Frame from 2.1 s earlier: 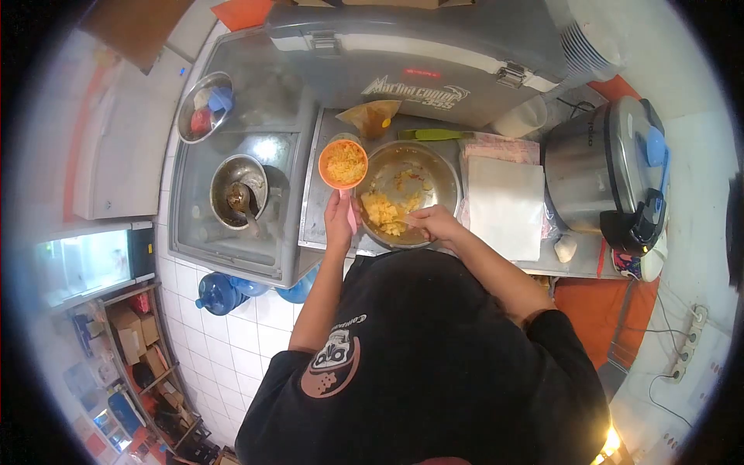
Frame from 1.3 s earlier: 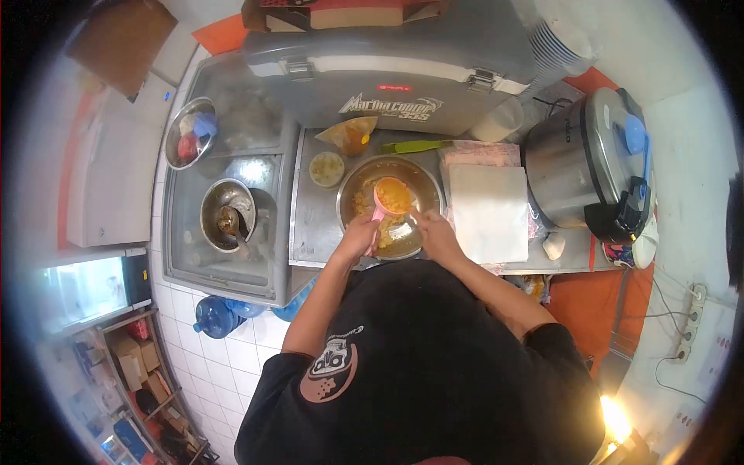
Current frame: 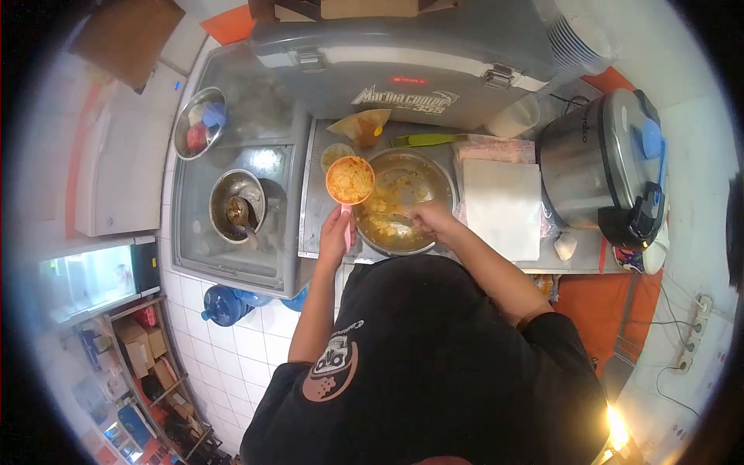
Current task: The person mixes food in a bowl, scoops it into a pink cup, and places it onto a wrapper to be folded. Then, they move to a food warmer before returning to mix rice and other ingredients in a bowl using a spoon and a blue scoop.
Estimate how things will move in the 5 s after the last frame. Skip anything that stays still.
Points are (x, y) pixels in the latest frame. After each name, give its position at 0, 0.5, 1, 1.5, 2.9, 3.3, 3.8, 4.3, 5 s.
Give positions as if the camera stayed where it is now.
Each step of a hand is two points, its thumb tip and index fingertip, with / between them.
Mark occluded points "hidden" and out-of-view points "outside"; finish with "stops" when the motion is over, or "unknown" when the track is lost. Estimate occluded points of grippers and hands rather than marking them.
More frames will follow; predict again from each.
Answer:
pink scoop cup: (350, 181) (392, 188) (397, 191) (394, 195) (480, 214) (495, 211) (447, 186) (400, 200) (400, 197)
translucent yellow rice paddle: (384, 213) (398, 185) (409, 177) (403, 194) (427, 199) stops
molded yellow rice portion: (350, 179) (396, 187) (400, 192) (403, 193) (522, 219) (551, 217) (581, 215) stops
left hand: (346, 207)/(354, 203) (376, 209)/(381, 216) (380, 212)/(381, 222) (379, 215)/(381, 224) (476, 240)/(481, 240) (489, 234)/(501, 213) (471, 229)/(471, 205) (462, 212)/(455, 189) (485, 186)/(484, 177)
right hand: (409, 209)/(412, 219) (428, 213)/(419, 193) (444, 193)/(438, 192) (432, 201)/(432, 208) (534, 214)/(533, 209) (560, 239)/(558, 233) (547, 222)/(544, 214) (516, 186)/(519, 173) (517, 180)/(517, 168)

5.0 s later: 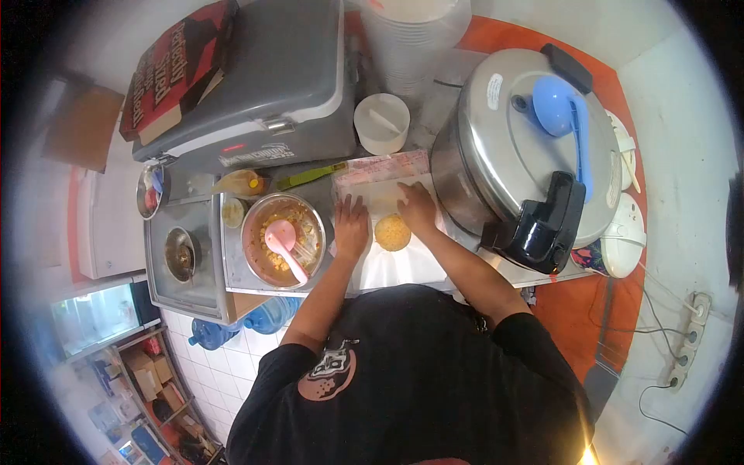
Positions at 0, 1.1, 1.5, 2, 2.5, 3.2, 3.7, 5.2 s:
white paper wrapper: (393, 234) (396, 248) (393, 249) (392, 245) (391, 247) (397, 240) (390, 235) (394, 234)
left hand: (363, 212)/(363, 203) (378, 228)/(377, 225) (380, 243)/(383, 237) (361, 228)/(359, 220) (373, 268)/(363, 277) (391, 249)/(390, 242) (369, 229)/(366, 225) (373, 237)/(370, 238)
right hand: (401, 198)/(402, 185) (427, 231)/(426, 228) (402, 242)/(390, 216) (418, 258)/(403, 232) (415, 260)/(401, 241) (402, 243)/(403, 240) (417, 224)/(415, 222) (414, 222)/(415, 217)

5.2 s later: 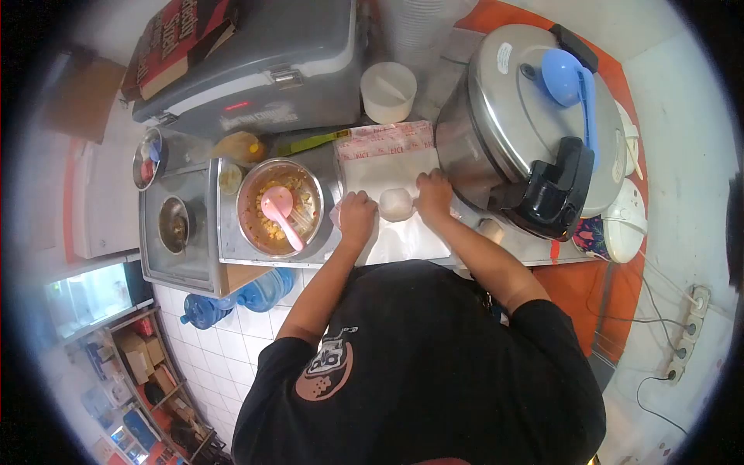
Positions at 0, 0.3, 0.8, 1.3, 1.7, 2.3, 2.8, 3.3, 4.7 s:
white paper wrapper: (395, 205) (392, 204) (396, 204) (469, 242) (520, 310) (457, 377) outside (440, 450) hidden
paper-wrapped rice ball: (491, 231) (491, 231) (491, 231) (491, 231) (487, 232) (473, 269) (378, 315) (417, 445) hidden
left hand: (374, 205)/(371, 206) (379, 214)/(377, 210) (385, 221)/(384, 208) (456, 243)/(457, 230) (504, 245)/(494, 213) (471, 284)/(489, 263) (378, 332)/(398, 315) (409, 454)/(431, 448) (235, 307)/(236, 301)
right hand: (417, 191)/(418, 187) (403, 191)/(412, 189) (388, 211)/(405, 186) (467, 237)/(468, 220) (524, 300)/(531, 297) (460, 374)/(470, 371) outside (443, 447)/(449, 453) (427, 454)/(429, 449)

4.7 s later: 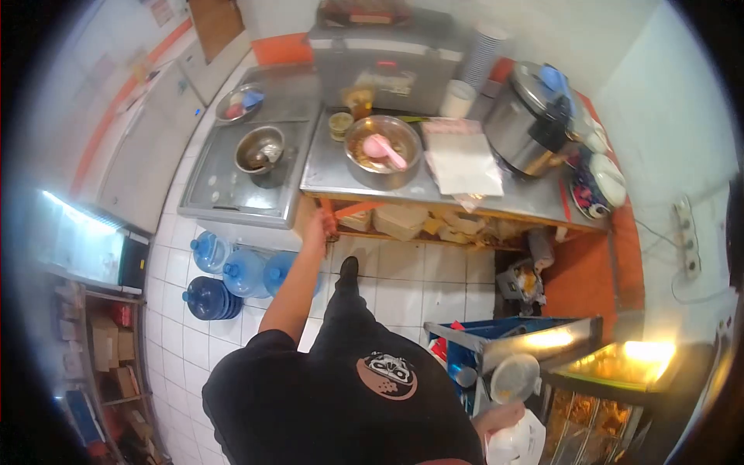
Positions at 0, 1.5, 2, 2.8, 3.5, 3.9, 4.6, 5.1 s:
steel bowl of yellow rice: (382, 150) (373, 149) (299, 108) (287, 101) stops
steel bowl of white rice: (239, 103) (237, 102) (210, 114) (283, 131) (388, 153) stops
blue scoop: (252, 100) (252, 100) (252, 100) (252, 100) (252, 100) (406, 160) stops
red plastic cup: (235, 112) (235, 112) (235, 112) (235, 112) (235, 112) (373, 182) (357, 164) (423, 126)
left hand: (325, 211)/(326, 207) (230, 120)/(231, 121) (188, 137)/(190, 138) (249, 148)/(253, 149) (360, 173)/(354, 174) (383, 153)/(383, 132) (375, 136)/(370, 122) (432, 118)/(425, 101)
right hand: (522, 396)/(518, 397) (383, 173)/(387, 175) (315, 118)/(318, 121) (325, 99)/(325, 102) (408, 159)/(416, 161) (410, 168)/(422, 157) (416, 166)/(424, 156) (416, 168)/(423, 159)

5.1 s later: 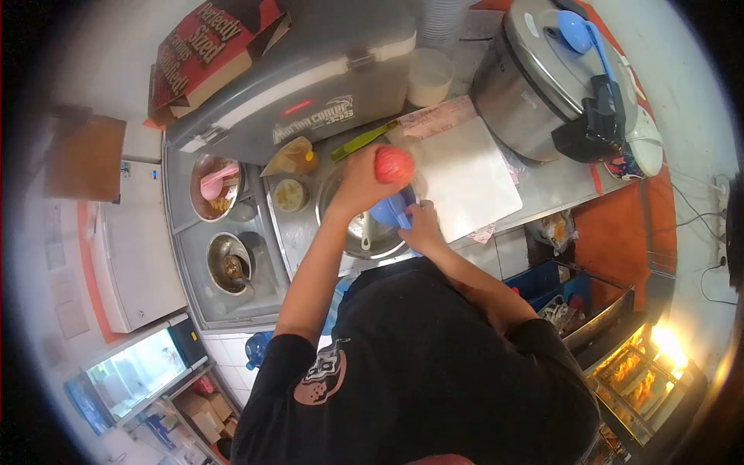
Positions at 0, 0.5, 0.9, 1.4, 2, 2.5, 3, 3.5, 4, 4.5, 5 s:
red plastic cup: (393, 165) (414, 112) (429, 74) stops
lime green tongs: (363, 141) (363, 141) (363, 141) (363, 141) (356, 146) (359, 129) (288, 207) (334, 150) (323, 173) (304, 201) (318, 199)
jar of green seasoning: (291, 196) (291, 196) (291, 196) (291, 196) (289, 196) (289, 202) (293, 213) (296, 223) (296, 213) (303, 208) (302, 206)
round translucent jar lid: (289, 195) (289, 195) (289, 195) (289, 195) (288, 194) (288, 200) (289, 213) (342, 159) (346, 142) stops
left hand: (403, 181)/(382, 144) (445, 72)/(438, 53) (407, 144)/(407, 125) (285, 219)/(261, 205) (297, 203)/(269, 181) (296, 208)/(268, 190) (306, 225)/(278, 198) (299, 242)/(279, 206) (299, 230)/(278, 194) (309, 227)/(282, 190) (308, 223)/(280, 188)
right hand: (405, 228)/(409, 208) (443, 225)/(448, 214) (434, 226)/(436, 216) (365, 215)/(365, 209) (364, 130)/(372, 126) (363, 141)/(368, 129) (277, 225)/(290, 182) (326, 176)/(340, 145) (318, 165)/(326, 155) (306, 199)/(312, 192) (336, 187)/(338, 182)

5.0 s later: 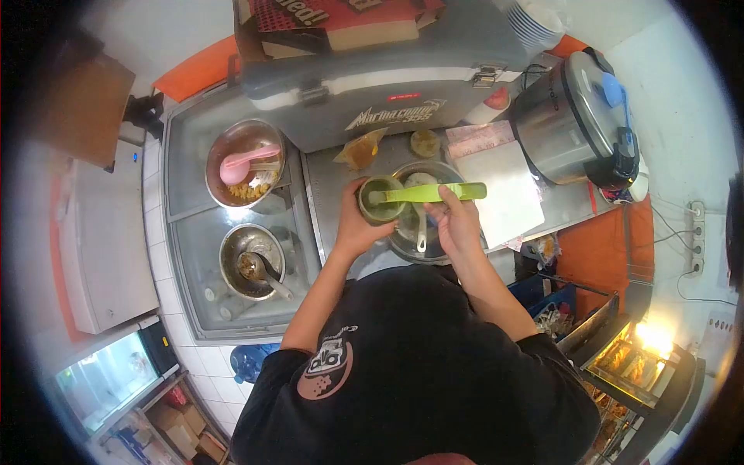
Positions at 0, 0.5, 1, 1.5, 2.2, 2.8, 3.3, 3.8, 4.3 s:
lime green tongs: (430, 193) (467, 188) (467, 193) (453, 195) (436, 181) (358, 179) stops
jar of green seasoning: (381, 200) (360, 197) (361, 200) (363, 202) (335, 208) (312, 222) (326, 210) (364, 214) (336, 203)
round translucent jar lid: (425, 143) (425, 143) (425, 143) (425, 143) (425, 143) (423, 141) (425, 136) (357, 210) (333, 199)
left hand: (396, 218)/(365, 177) (379, 211)/(344, 179) (377, 214)/(344, 183) (377, 215)/(347, 184) (355, 220)/(314, 193) (332, 232)/(291, 212) (344, 221)/(304, 197) (368, 231)/(339, 183) (355, 222)/(320, 184)
right hand: (445, 184)/(441, 180) (477, 183)/(476, 181) (467, 194)/(469, 190) (447, 194)/(451, 188) (442, 176)/(443, 173) (418, 138)/(428, 136) (416, 137)/(436, 127) (372, 227)/(347, 183) (358, 225)/(362, 193)

